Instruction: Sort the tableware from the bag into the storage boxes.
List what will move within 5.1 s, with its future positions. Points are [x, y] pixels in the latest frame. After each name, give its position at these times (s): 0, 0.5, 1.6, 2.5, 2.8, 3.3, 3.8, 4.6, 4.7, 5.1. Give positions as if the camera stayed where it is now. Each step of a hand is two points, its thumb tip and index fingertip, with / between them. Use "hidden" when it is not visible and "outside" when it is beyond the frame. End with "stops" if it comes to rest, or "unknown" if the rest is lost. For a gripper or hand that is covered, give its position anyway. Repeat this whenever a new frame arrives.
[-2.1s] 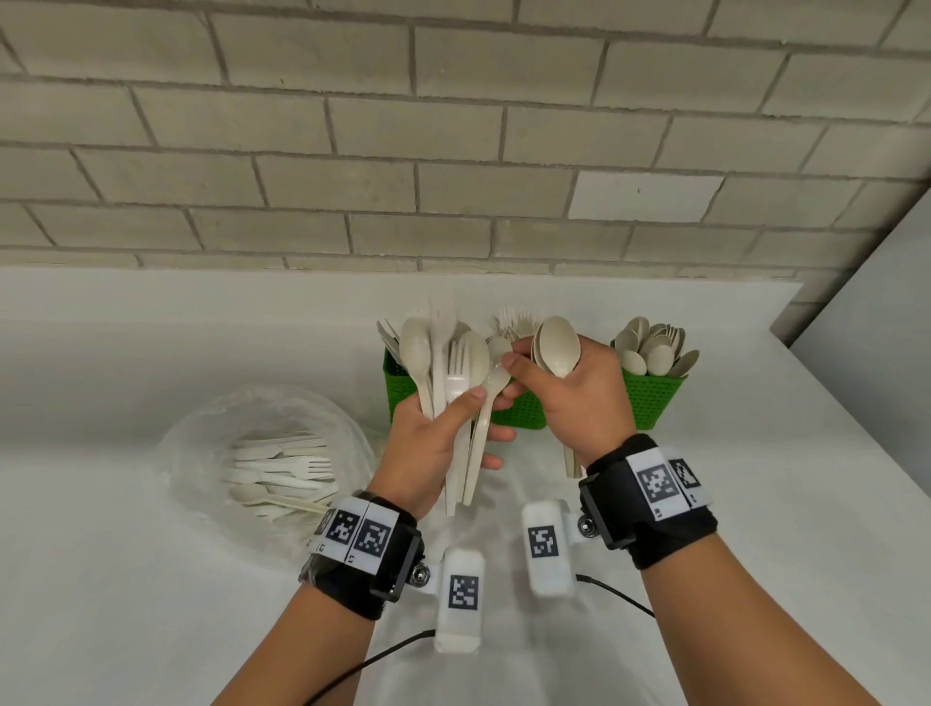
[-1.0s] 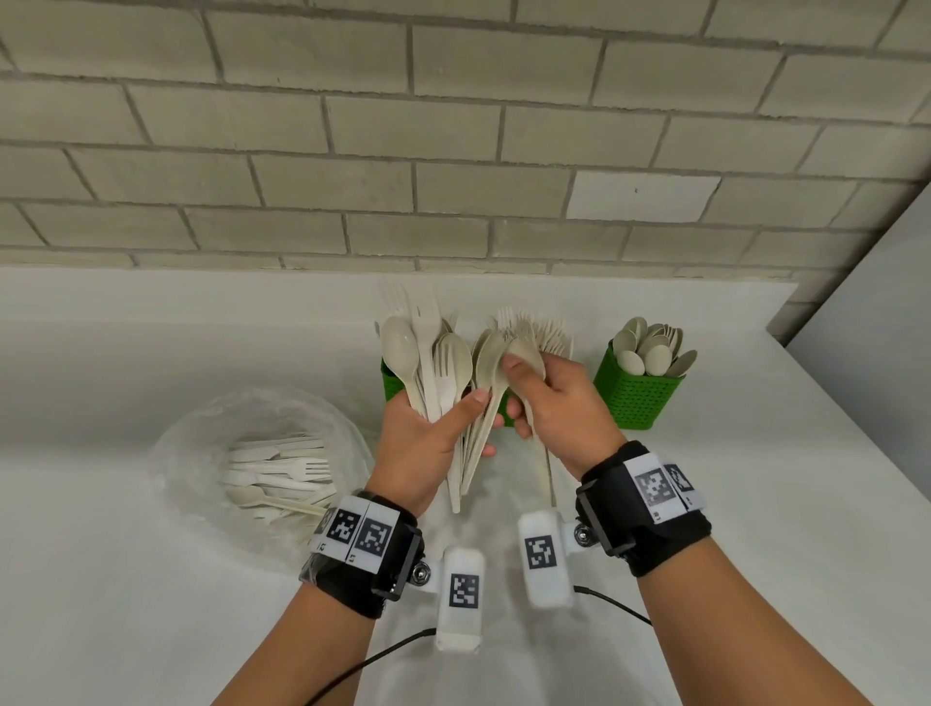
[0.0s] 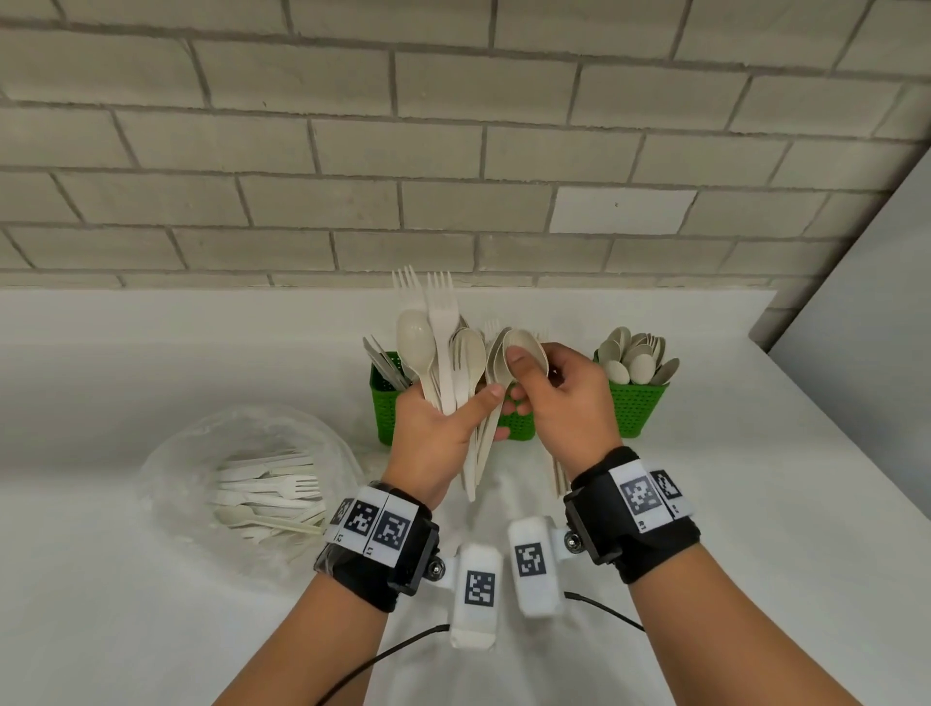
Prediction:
bunch of white plastic forks and spoons: [445, 373] [439, 375] [446, 379] [443, 348] [471, 334] [517, 359] [542, 385] [518, 388] [511, 384] [493, 380]
stack of cream plastic spoons: [532, 384] [576, 372] [564, 378] [545, 387] [531, 399] [536, 402] [540, 444] [509, 472] [509, 469] [502, 454]
left hand: [497, 388]/[490, 365] [480, 383]/[482, 376] [492, 394]/[492, 392] [488, 361]/[489, 367] [518, 360]/[520, 368] [568, 416]/[532, 393] [568, 409]/[534, 414] [534, 439]/[523, 430] [527, 436]/[520, 429] [515, 432]/[503, 422]
right hand: [514, 349]/[512, 370] [570, 317]/[558, 326] [524, 332]/[536, 360] [516, 367]/[521, 361] [483, 404]/[495, 387] [513, 428]/[513, 410] [507, 449]/[525, 435] [488, 475]/[492, 458] [487, 475]/[490, 459] [479, 476]/[499, 468]

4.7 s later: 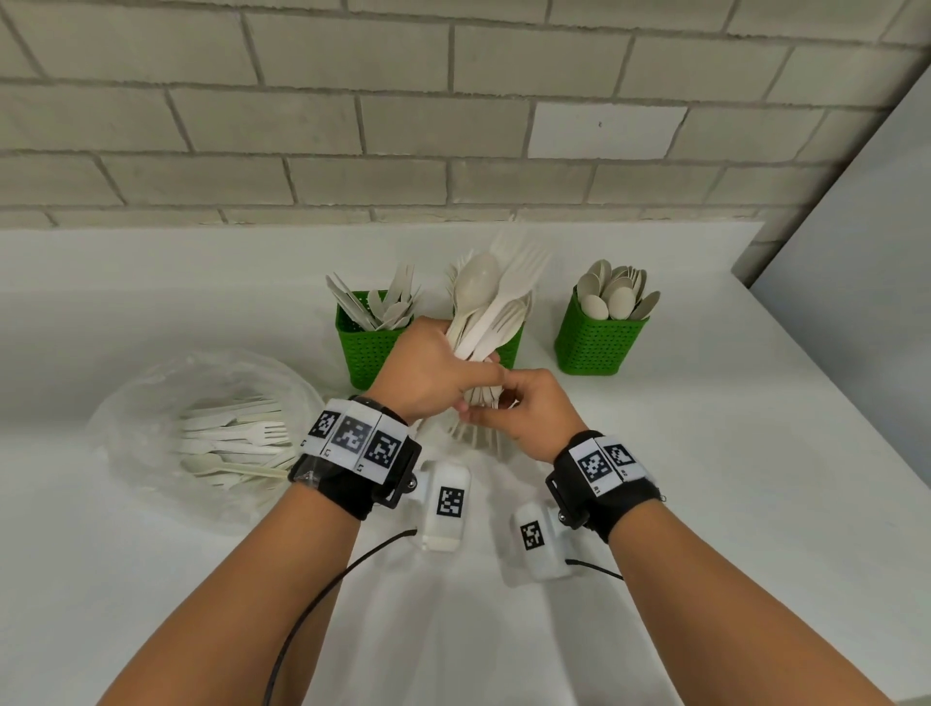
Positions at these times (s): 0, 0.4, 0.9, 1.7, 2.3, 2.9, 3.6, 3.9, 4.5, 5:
bunch of white plastic forks and spoons: [483, 320] [464, 317] [527, 255] [630, 184] [568, 209] [443, 306] [446, 347] [468, 337] [413, 296] [419, 295]
stack of cream plastic spoons: [483, 408] [477, 393] [539, 336] [617, 268] hidden hidden hidden hidden hidden hidden
few white plastic forks: hidden hidden hidden hidden hidden [478, 361] [486, 357] [525, 311] [505, 328] [510, 312]
left hand: [500, 374]/[493, 366] [488, 370]/[476, 360] [555, 308]/[526, 302] [644, 235]/[623, 230] [620, 222]/[592, 247] [483, 322]/[491, 320] [487, 368]/[492, 372] [508, 374]/[506, 372] [464, 301]/[461, 309] [471, 309]/[461, 314]
right hand: [461, 415]/[464, 398] [453, 416]/[474, 408] [523, 347]/[538, 353] [612, 261]/[618, 206] [617, 256]/[605, 227] [514, 290]/[514, 288] [521, 294]/[519, 258] [563, 247]/[560, 254] [530, 266]/[532, 268] [541, 256]/[533, 253]

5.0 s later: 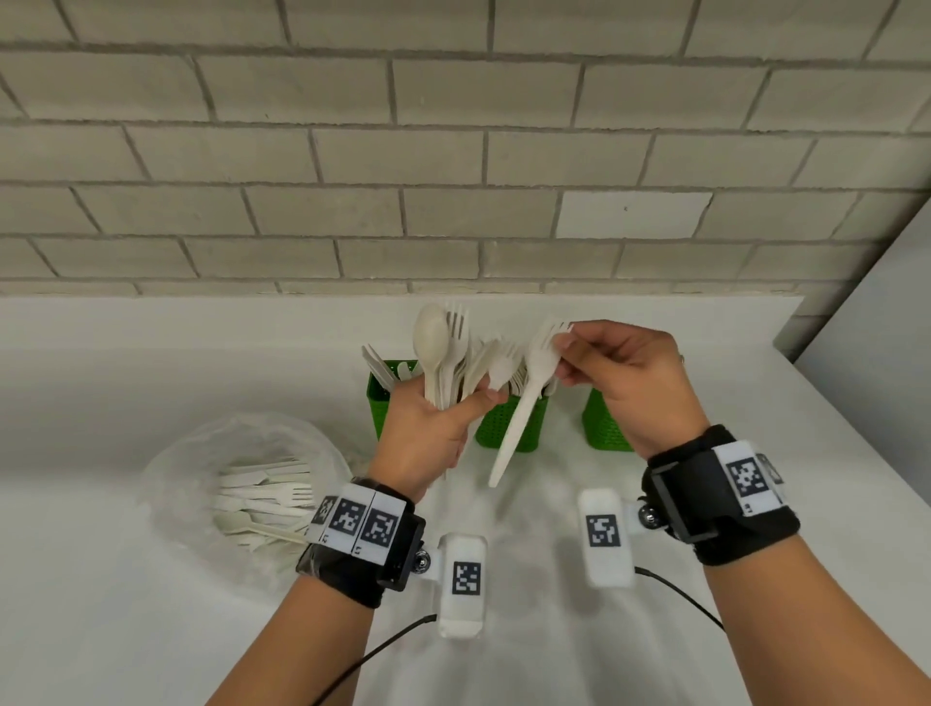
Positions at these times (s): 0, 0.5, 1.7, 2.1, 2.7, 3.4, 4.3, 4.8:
bunch of white plastic forks and spoons: [444, 373] [413, 322] [469, 343] [459, 365] [468, 379] [434, 352] [413, 337] [411, 338]
few white plastic forks: [529, 393] [550, 302] hidden hidden hidden hidden hidden hidden
pair of white plastic forks: [455, 349] [419, 298] [493, 306] [592, 283] [527, 311] [551, 353] [526, 315] [508, 320]
left hand: [492, 388]/[482, 392] [463, 324]/[450, 339] [508, 347]/[507, 379] [476, 355]/[494, 396] [481, 388]/[475, 390] [475, 351]/[478, 359] [456, 334]/[450, 357] [458, 331]/[457, 360]
right hand: [561, 341]/[553, 339] [583, 266]/[573, 258] [495, 282]/[492, 277] [616, 212]/[599, 209] [504, 286]/[517, 302] [550, 294]/[519, 290] [522, 286]/[524, 267] [510, 274]/[495, 262]

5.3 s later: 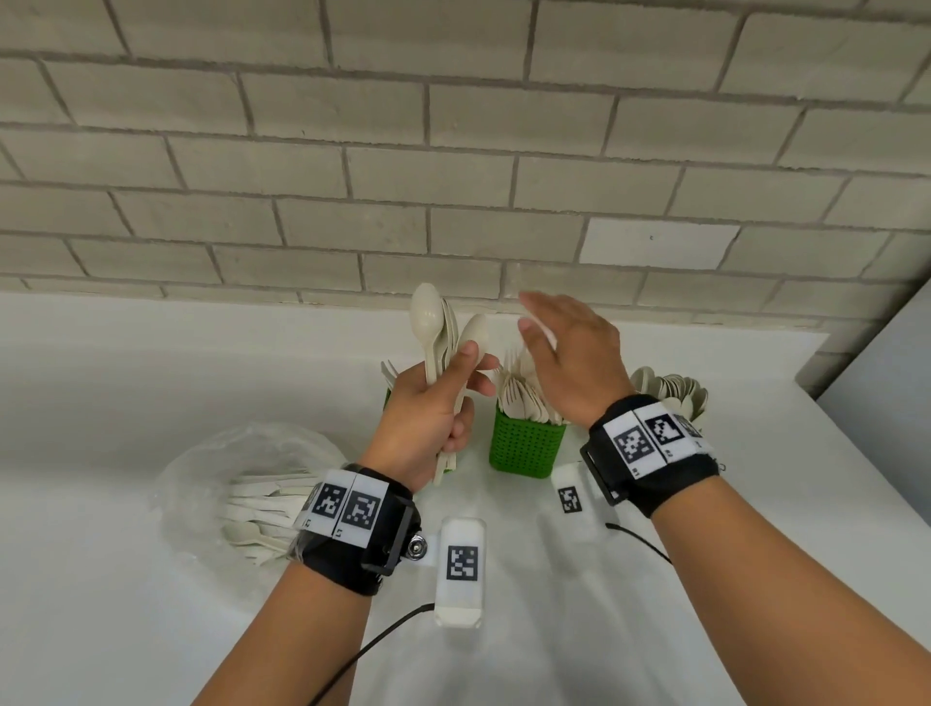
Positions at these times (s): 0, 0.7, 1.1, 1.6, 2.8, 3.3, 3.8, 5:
bunch of white plastic forks and spoons: [441, 361] [467, 371] [464, 369] [453, 372] [464, 365] [481, 377] [476, 364] [488, 377]
few cream plastic spoons: hidden [504, 363] [511, 386] [531, 376] [523, 386] [509, 395] stops
left hand: [470, 343]/[493, 365] [501, 368]/[521, 370] [495, 373]/[495, 371] [478, 369]/[498, 368] [463, 382]/[463, 384] [496, 374]/[502, 384] [487, 362]/[497, 379] [473, 381]/[500, 386]
right hand: [524, 320]/[519, 297] [506, 320]/[506, 306] [513, 343]/[517, 331] [564, 323]/[541, 310] [537, 349]/[535, 311] [526, 347]/[498, 360] [532, 349]/[513, 344] [517, 358]/[516, 334]

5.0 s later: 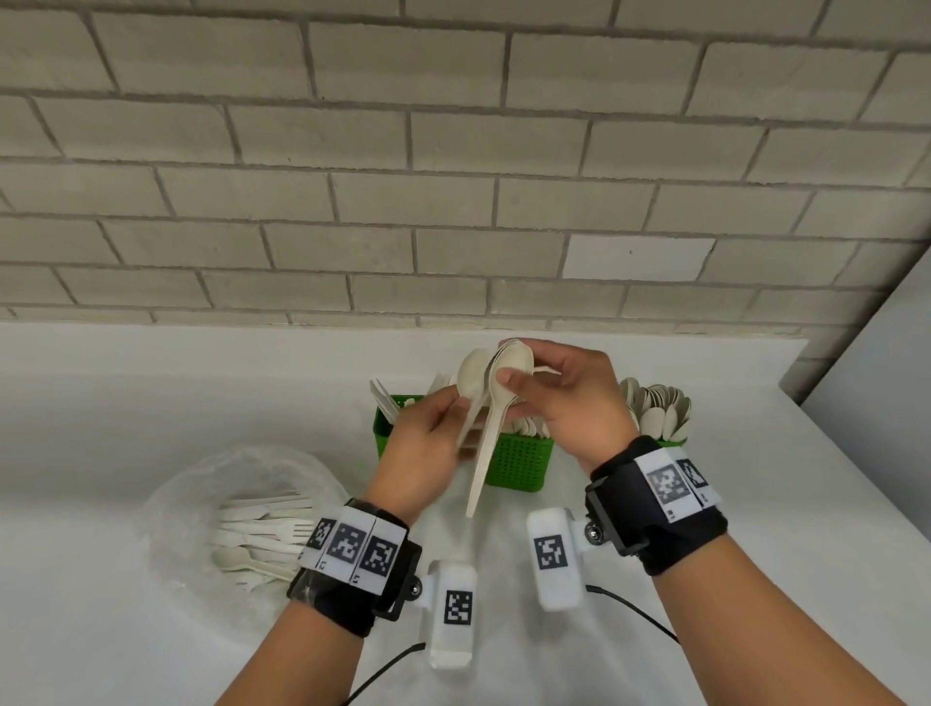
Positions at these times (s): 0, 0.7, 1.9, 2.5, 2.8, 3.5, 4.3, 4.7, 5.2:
bunch of white plastic forks and spoons: [474, 393] [565, 403] hidden hidden hidden hidden hidden hidden hidden
few cream plastic spoons: [498, 410] [572, 389] hidden hidden hidden hidden hidden hidden hidden
bundle of mixed plastic cutlery: [263, 533] [263, 533] [263, 533] [263, 533] [263, 533] [233, 544] [260, 498] [260, 458] [518, 440]
clear plastic bag: [243, 540] [243, 540] [243, 540] [243, 540] [263, 548] [238, 540] [305, 564] stops
left hand: [459, 397]/[486, 401] [588, 415]/[576, 429] [707, 404]/[665, 373] [394, 462]/[391, 449] [228, 542]/[158, 510] [197, 509]/[200, 522] [169, 478]/[158, 442] [289, 485]/[269, 429] [544, 470]/[511, 395]
right hand: [501, 373]/[499, 349] [579, 372]/[568, 354] [626, 434]/[630, 375] [477, 457]/[468, 429] [240, 570]/[244, 531] [244, 581]/[246, 541] [239, 525]/[250, 502] [218, 468]/[219, 468] [458, 455]/[478, 439]

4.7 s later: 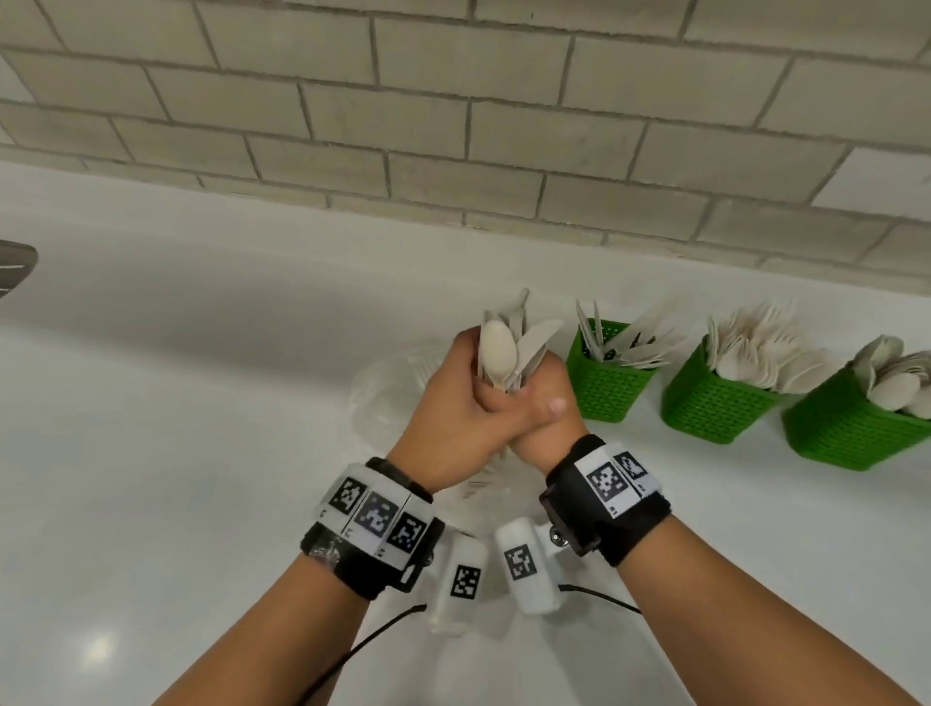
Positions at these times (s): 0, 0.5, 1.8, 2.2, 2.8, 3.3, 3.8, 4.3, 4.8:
bundle of mixed plastic cutlery: [509, 367] [894, 404] [765, 506] [745, 476] [745, 472] [777, 471] [754, 463] [786, 478] [774, 481]
cream plastic spoon: hidden hidden hidden hidden [800, 514] [889, 489] outside [901, 482] outside
left hand: [555, 402]/[513, 338] outside/[871, 346] [784, 473]/[780, 466] [777, 462]/[774, 444] [771, 433]/[770, 418] [804, 425]/[833, 419] [795, 440]/[786, 417] [846, 485]/[843, 468] [824, 499]/[823, 486]
right hand: [460, 369]/[470, 370] [787, 406]/[828, 393] [757, 516]/[736, 464] [785, 513]/[778, 459] [827, 564]/[824, 514] [902, 511]/[872, 465] outside [834, 469]/[818, 471] [862, 417]/[858, 437]

